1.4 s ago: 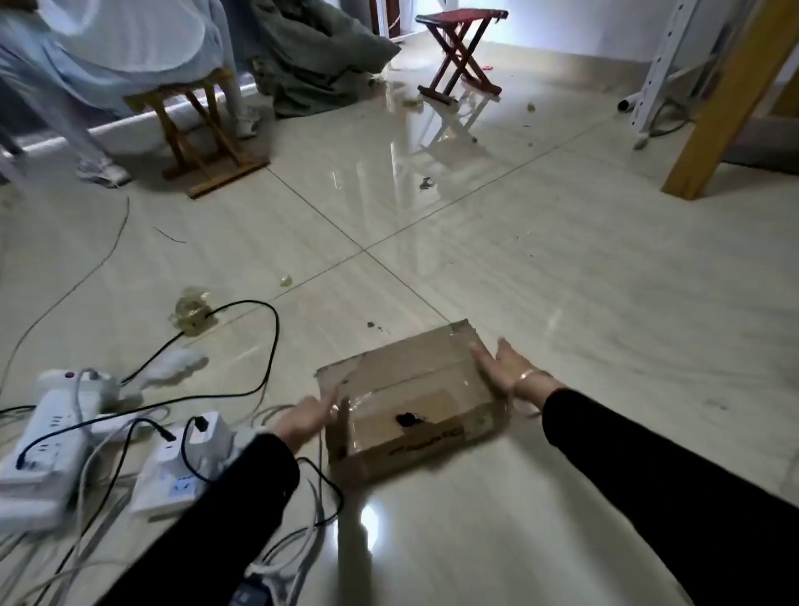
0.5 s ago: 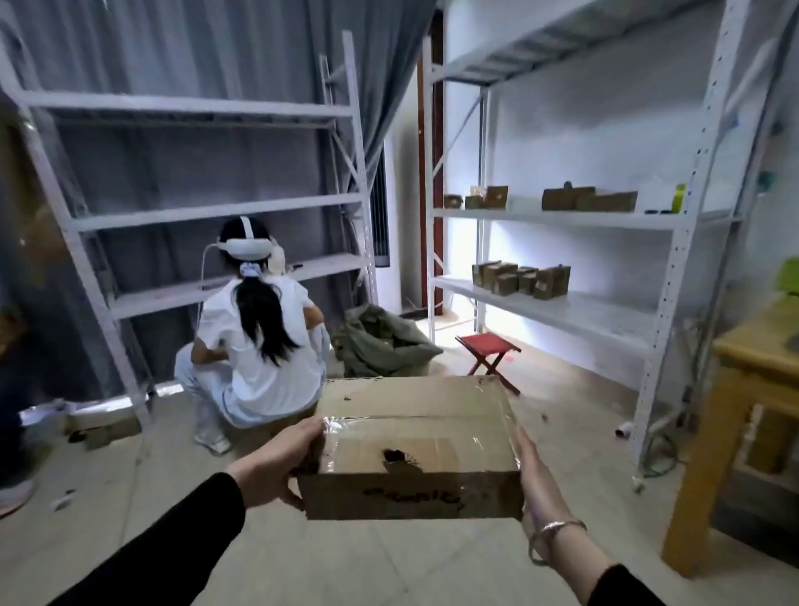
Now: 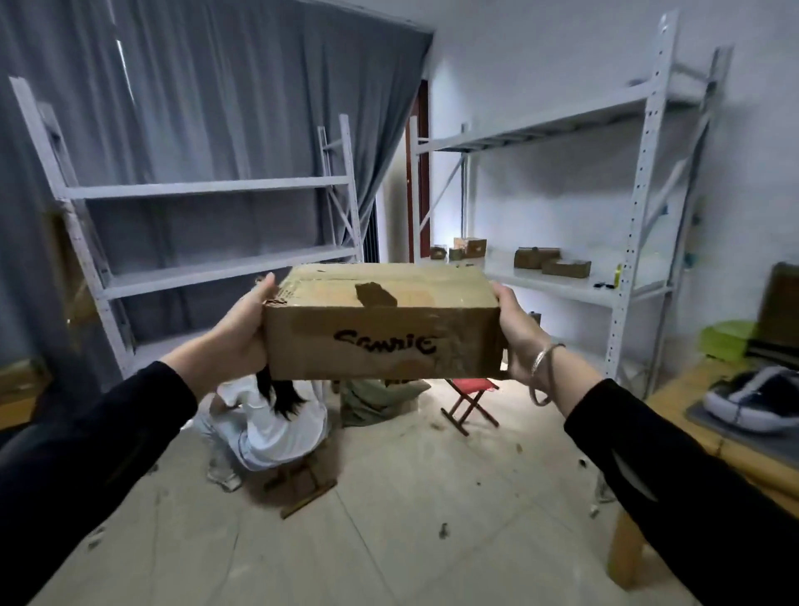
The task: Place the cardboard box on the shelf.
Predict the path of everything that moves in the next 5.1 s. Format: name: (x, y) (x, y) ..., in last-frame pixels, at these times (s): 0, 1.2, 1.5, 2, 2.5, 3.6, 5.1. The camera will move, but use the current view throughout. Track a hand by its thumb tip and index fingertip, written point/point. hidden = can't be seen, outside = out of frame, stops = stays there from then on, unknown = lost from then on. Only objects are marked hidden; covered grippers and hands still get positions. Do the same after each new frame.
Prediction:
cardboard box with black Sanrio lettering: (385, 321) (434, 344) (461, 305) (492, 290) (504, 281) (548, 242) (544, 268)
left hand: (278, 274)/(320, 292) (378, 313)/(391, 328) (415, 281)/(428, 292) (455, 271)/(465, 280) (474, 266)/(483, 270) (531, 229)/(536, 234) (527, 257)/(533, 261)
right hand: (489, 270)/(457, 296) (490, 322)/(474, 333) (514, 286)/(500, 299) (535, 278)/(523, 287) (537, 268)/(528, 279) (575, 236)/(568, 241) (568, 263)/(569, 268)

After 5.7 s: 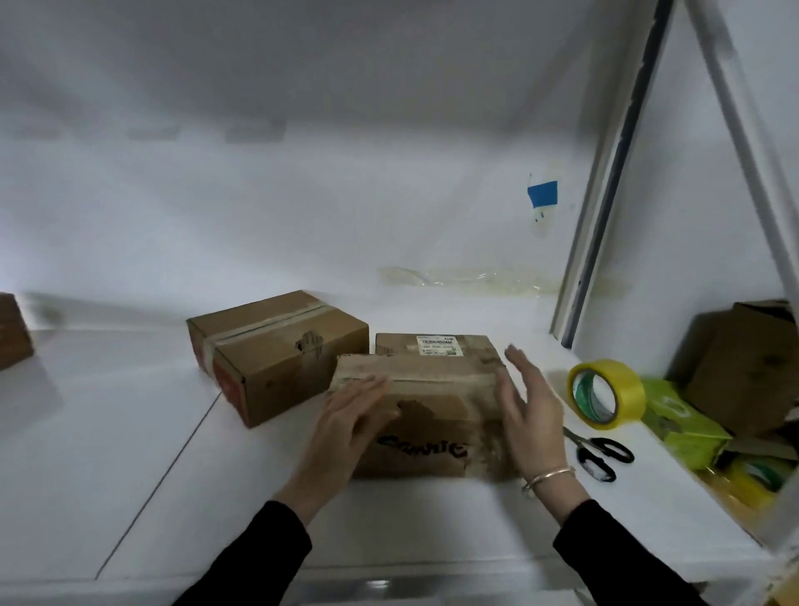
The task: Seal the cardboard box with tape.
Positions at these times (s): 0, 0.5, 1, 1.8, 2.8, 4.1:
cardboard box with black Sanrio lettering: (424, 416) (434, 404) (432, 401) (435, 408) (441, 413) (455, 405)
left hand: (393, 412)/(385, 381) (408, 412)/(398, 385) (411, 417)/(405, 391) (422, 434)/(421, 426) (427, 436)/(426, 416) (400, 418)/(394, 389)
right hand: (487, 377)/(491, 354) (443, 413)/(436, 396) (433, 424)/(424, 401) (450, 425)/(437, 406) (451, 438)/(439, 411) (593, 376)/(605, 385)

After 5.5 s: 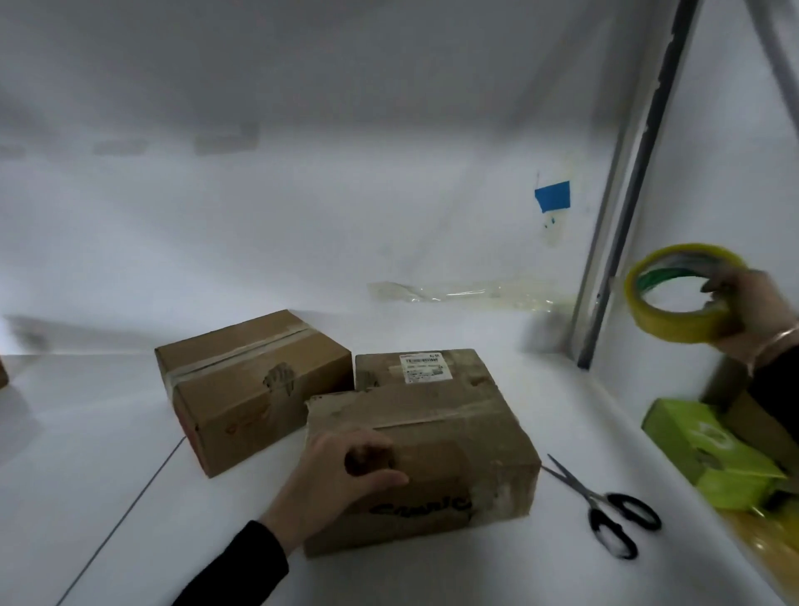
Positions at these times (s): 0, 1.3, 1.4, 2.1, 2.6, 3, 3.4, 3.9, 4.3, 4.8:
yellow roll of packing tape: (684, 294) (506, 441) (518, 454) (584, 455) (553, 466) (566, 434) (562, 467) outside outside outside
left hand: (409, 477)/(406, 445) (408, 379)/(419, 415) (415, 366)/(426, 418) (405, 429)/(431, 402) (408, 422)/(412, 404) (366, 376)/(387, 380) (355, 372)/(369, 373) (412, 401)/(412, 395) (411, 410)/(407, 405) (413, 423)/(410, 421)
right hand: (713, 292)/(725, 287) (517, 425)/(509, 393) (525, 435)/(516, 402) (592, 466)/(580, 418) (562, 475)/(549, 430) (560, 450)/(551, 410) (515, 398)/(569, 421) (461, 542)/(459, 540) (435, 524)/(448, 570) (420, 535)/(425, 568)

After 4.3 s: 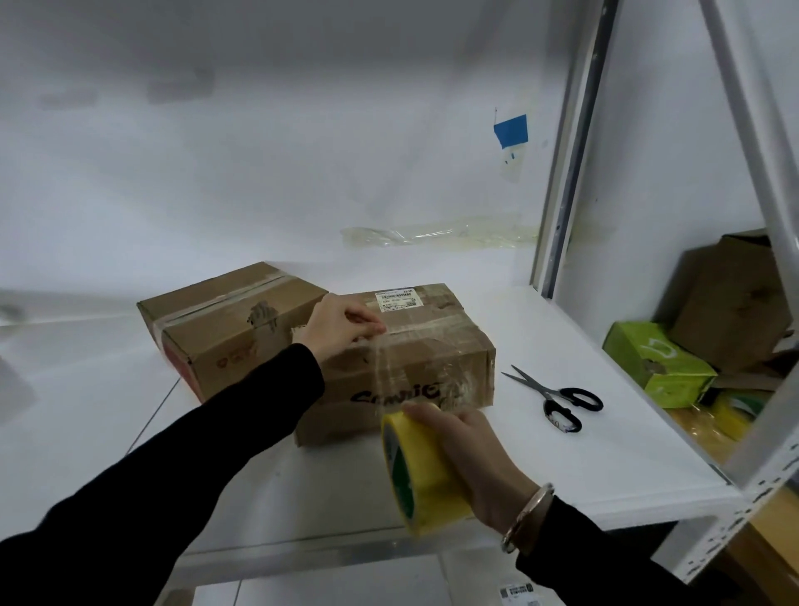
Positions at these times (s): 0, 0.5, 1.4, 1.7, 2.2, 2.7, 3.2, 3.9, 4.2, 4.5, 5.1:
yellow roll of packing tape: (427, 472) (418, 478) (414, 496) (414, 496) (410, 485) (402, 483) (398, 474) (397, 480) (402, 489) stops
black-handled scissors: (553, 396) (553, 396) (553, 396) (553, 396) (553, 396) (553, 396) (555, 397) (575, 380) (484, 394) (443, 404) (422, 413)
left hand: (384, 328)/(380, 325) (387, 340)/(384, 339) (392, 393)/(404, 340) (372, 353)/(375, 306) (382, 389)/(395, 348) (353, 394)/(346, 399) (384, 414)/(385, 416) (383, 418)/(387, 415) (383, 419)/(389, 418) (384, 423)/(385, 423) (381, 426)/(379, 425)
right hand: (403, 397)/(415, 428) (392, 406)/(398, 433) (394, 421)/(399, 452) (392, 421)/(395, 448) (384, 406)/(392, 424) (388, 424)/(375, 454) (554, 401)/(579, 408) (577, 405)/(587, 389) (483, 404)/(498, 420) (443, 417)/(470, 423) (429, 431)/(455, 433)

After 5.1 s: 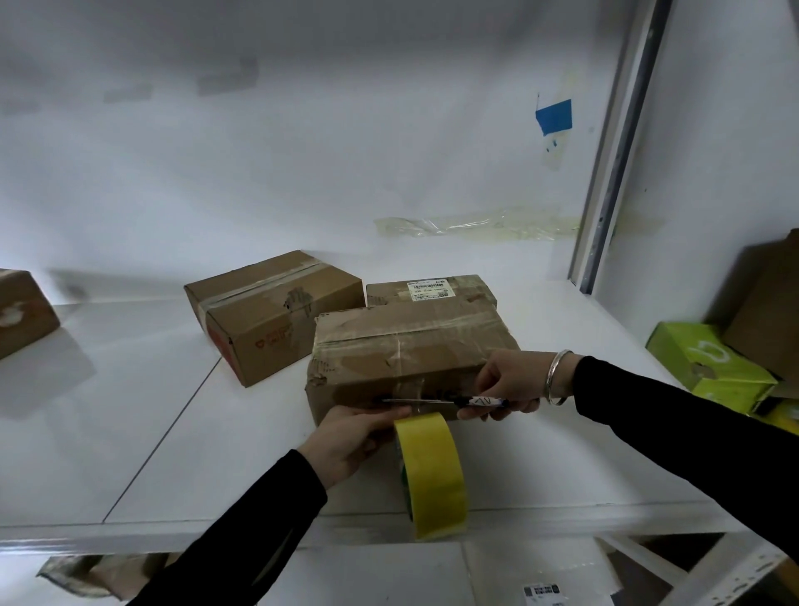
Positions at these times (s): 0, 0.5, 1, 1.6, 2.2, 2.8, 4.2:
yellow roll of packing tape: (431, 476) (425, 463) (438, 493) (431, 485) (405, 470) (318, 445) (212, 417)
black-handled scissors: (452, 401) (488, 361) (402, 338) (392, 363) (529, 263) (600, 397) (601, 394)
left hand: (410, 412)/(408, 411) (379, 424)/(384, 412) (403, 420)/(406, 410) (390, 416)/(395, 405) (361, 409)/(366, 397) (275, 397)/(285, 387) (401, 358)/(393, 310)
right hand: (458, 419)/(485, 422) (495, 357)/(527, 370) (418, 345)/(413, 336) (411, 363)/(412, 333) (511, 291)/(524, 278) (613, 396)/(627, 374) (408, 355)/(401, 307)

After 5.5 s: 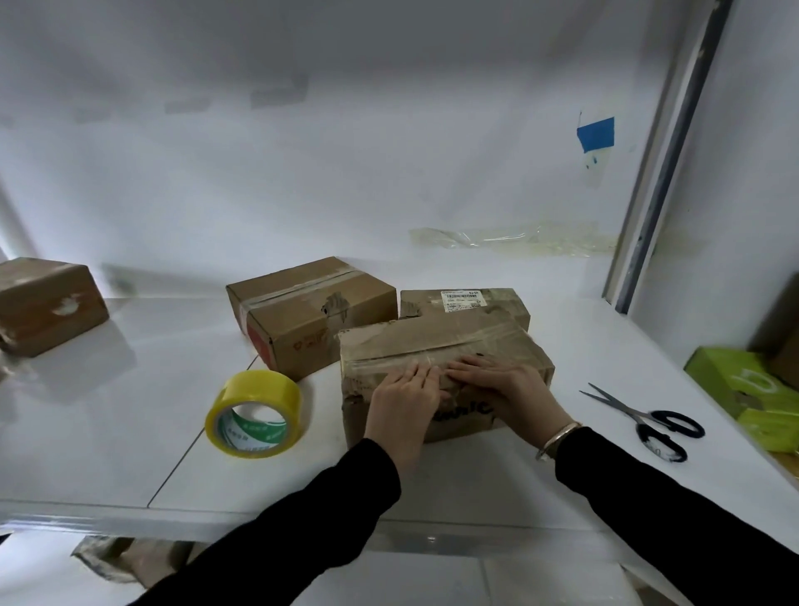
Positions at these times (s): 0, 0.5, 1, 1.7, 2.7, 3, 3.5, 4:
cardboard box with black Sanrio lettering: (443, 377) (439, 401) (436, 423) (434, 399) stops
yellow roll of packing tape: (255, 414) (255, 414) (255, 414) (255, 414) (222, 444) (200, 454) (393, 488) (478, 566)
left hand: (451, 430)/(440, 397) (382, 391)/(377, 375) (347, 413)/(350, 395) (205, 453)/(202, 402) (222, 445)/(226, 445) (186, 426)/(174, 419) (386, 393)/(383, 385) (434, 315)/(436, 317)
right hand: (471, 389)/(448, 369) (540, 347)/(518, 363) (544, 375)/(523, 408) (317, 382)/(332, 316) (235, 454)/(242, 401) (171, 519)/(210, 430) (375, 541)/(381, 468) (475, 470)/(445, 543)

